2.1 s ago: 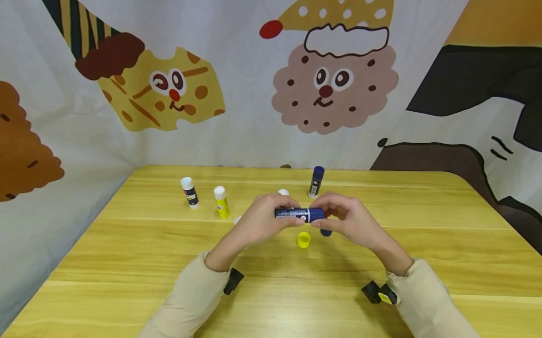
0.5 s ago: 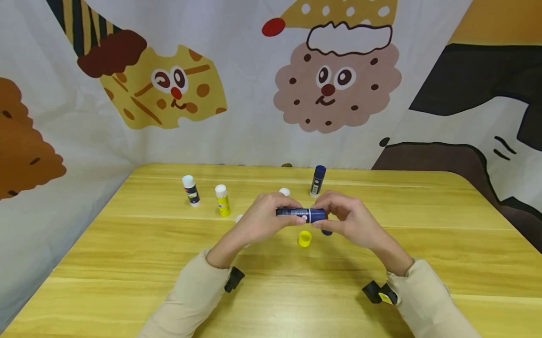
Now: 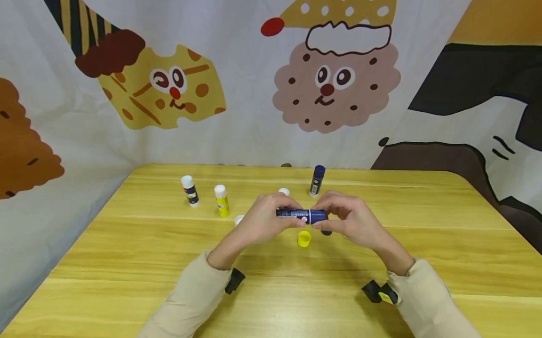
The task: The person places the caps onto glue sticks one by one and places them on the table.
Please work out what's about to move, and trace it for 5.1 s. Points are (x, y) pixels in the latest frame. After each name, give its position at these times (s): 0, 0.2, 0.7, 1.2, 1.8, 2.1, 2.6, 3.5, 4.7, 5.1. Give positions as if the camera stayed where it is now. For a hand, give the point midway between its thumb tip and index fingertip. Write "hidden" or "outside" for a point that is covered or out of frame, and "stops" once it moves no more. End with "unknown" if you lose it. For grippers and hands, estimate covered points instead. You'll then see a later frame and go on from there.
navy glue stick with blue cap: (299, 216) (299, 217) (300, 216) (299, 214) (298, 211) (298, 211) (301, 209) (323, 197) (342, 193) (343, 194)
left hand: (306, 219) (307, 220) (307, 219) (306, 218) (306, 215) (306, 215) (302, 211) (282, 198) (239, 190) (229, 191)
right hand: (315, 222) (315, 222) (316, 222) (316, 220) (317, 215) (317, 214) (319, 211) (342, 197) (355, 190) (355, 190)

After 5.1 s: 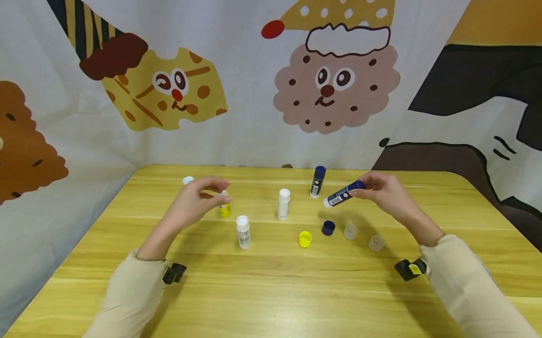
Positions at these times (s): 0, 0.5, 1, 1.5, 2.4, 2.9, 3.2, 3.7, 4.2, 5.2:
navy glue stick with blue cap: (344, 194) (345, 198) (344, 197) (343, 194) (337, 190) (336, 185) stops
left hand: (231, 191) (221, 193) (212, 197) (204, 200) (195, 202) (191, 203) (189, 201) (187, 196) (187, 191) (194, 187)
right hand: (355, 190) (352, 191) (349, 189) (347, 185) (338, 182) (337, 178) (337, 177) (336, 176) (337, 175) (342, 175)

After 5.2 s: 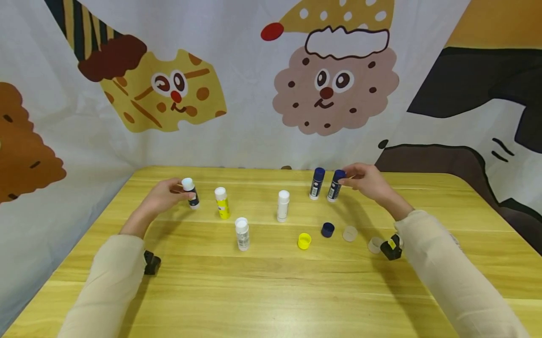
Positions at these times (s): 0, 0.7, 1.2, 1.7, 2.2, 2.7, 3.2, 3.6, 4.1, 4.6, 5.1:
right hand: (342, 177) (346, 179) (346, 180) (346, 186) (345, 193) (342, 202) (338, 208) (337, 209) (335, 211) (333, 217) (331, 220)

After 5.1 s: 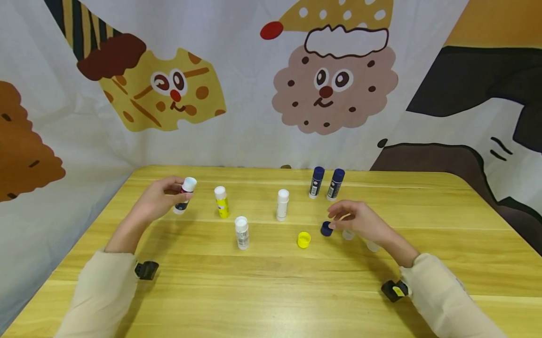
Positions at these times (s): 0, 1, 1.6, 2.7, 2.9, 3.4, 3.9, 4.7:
dark glue stick with red logo: (185, 195) (189, 200) (194, 203) (198, 204) (200, 205) (208, 205) (217, 203) (233, 201)
dark blue glue stick cap: (327, 229) (327, 229) (327, 229) (327, 228) (327, 228) (330, 222) (332, 219) (329, 213)
left hand: (192, 191) (197, 195) (203, 199) (208, 200) (210, 200) (216, 202) (226, 202) (244, 202)

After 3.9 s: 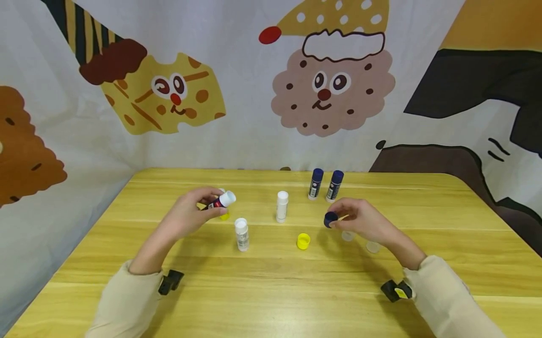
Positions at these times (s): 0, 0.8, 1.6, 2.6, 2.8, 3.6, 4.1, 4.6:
dark glue stick with red logo: (217, 205) (233, 202) (253, 204) (279, 210) (282, 212) stops
dark blue glue stick cap: (330, 220) (328, 214) (323, 214) (311, 211) stops
left hand: (226, 203) (243, 203) (266, 206) (291, 213) (293, 216) stops
right hand: (331, 220) (325, 216) (320, 217) (309, 213) stops

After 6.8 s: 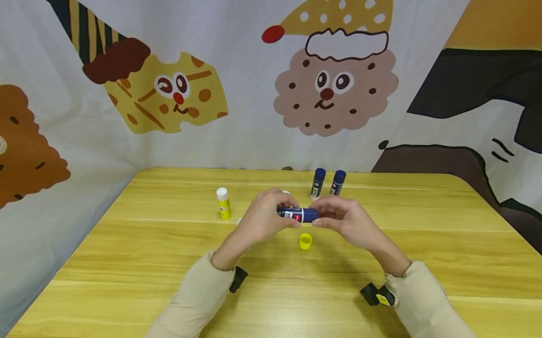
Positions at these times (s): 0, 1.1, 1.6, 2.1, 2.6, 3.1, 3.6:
dark glue stick with red logo: (290, 214) (290, 213) (291, 213) (291, 213) (295, 214) (302, 212) (311, 209)
dark blue glue stick cap: (311, 215) (311, 214) (312, 214) (313, 214) (317, 211) (324, 207) (333, 203)
left hand: (302, 219) (302, 217) (303, 217) (304, 217) (302, 215) (295, 211) (283, 205)
right hand: (313, 217) (314, 217) (314, 217) (316, 216) (320, 213) (326, 209) (334, 206)

